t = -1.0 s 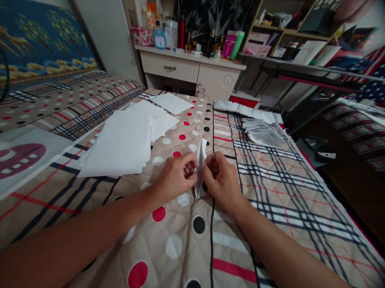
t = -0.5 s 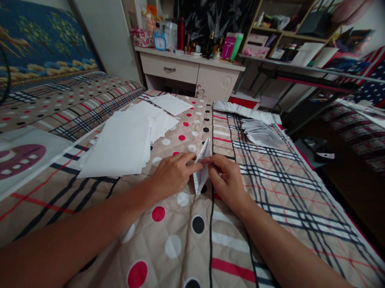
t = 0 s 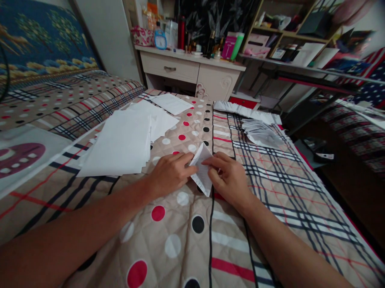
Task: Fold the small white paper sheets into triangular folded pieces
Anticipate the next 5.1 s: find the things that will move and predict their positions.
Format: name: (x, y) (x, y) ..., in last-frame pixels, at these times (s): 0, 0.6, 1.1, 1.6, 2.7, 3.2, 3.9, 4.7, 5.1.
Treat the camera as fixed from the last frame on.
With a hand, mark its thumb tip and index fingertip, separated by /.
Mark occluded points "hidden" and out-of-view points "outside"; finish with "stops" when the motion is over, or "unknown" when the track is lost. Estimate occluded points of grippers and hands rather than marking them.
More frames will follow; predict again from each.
small folded white paper: (202, 170) (199, 163) (198, 166) (198, 177) (198, 175) (202, 181) (195, 182) (197, 184) (196, 172)
left hand: (186, 168)/(194, 169) (197, 170)/(194, 160) (196, 168)/(196, 154) (195, 164)/(194, 163) (198, 160)/(199, 156) (199, 167)/(203, 162) (201, 166)/(199, 158) (202, 167)/(196, 170) (194, 159)/(191, 161)
right hand: (211, 168)/(203, 167) (200, 167)/(200, 175) (203, 164)/(204, 171) (202, 163)/(210, 178) (204, 163)/(212, 178) (204, 168)/(208, 174) (198, 168)/(201, 176) (199, 169)/(203, 179) (201, 172)/(200, 166)

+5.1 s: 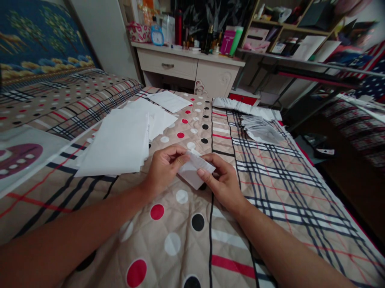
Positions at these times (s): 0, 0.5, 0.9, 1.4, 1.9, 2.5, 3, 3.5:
small folded white paper: (195, 170) (201, 174) (202, 171) (198, 172) (194, 172) (194, 173) (196, 174) (195, 178)
left hand: (193, 156)/(190, 158) (196, 162)/(191, 164) (196, 163)/(193, 163) (192, 162)/(193, 161) (194, 161)/(192, 154) (199, 175)/(198, 156) (190, 166)/(194, 158) (191, 163)/(191, 161)
right hand: (199, 169)/(199, 164) (203, 163)/(197, 167) (205, 165)/(202, 162) (204, 169)/(199, 160) (200, 168)/(198, 165) (198, 166)/(198, 169) (199, 166)/(202, 171) (196, 165)/(207, 175)

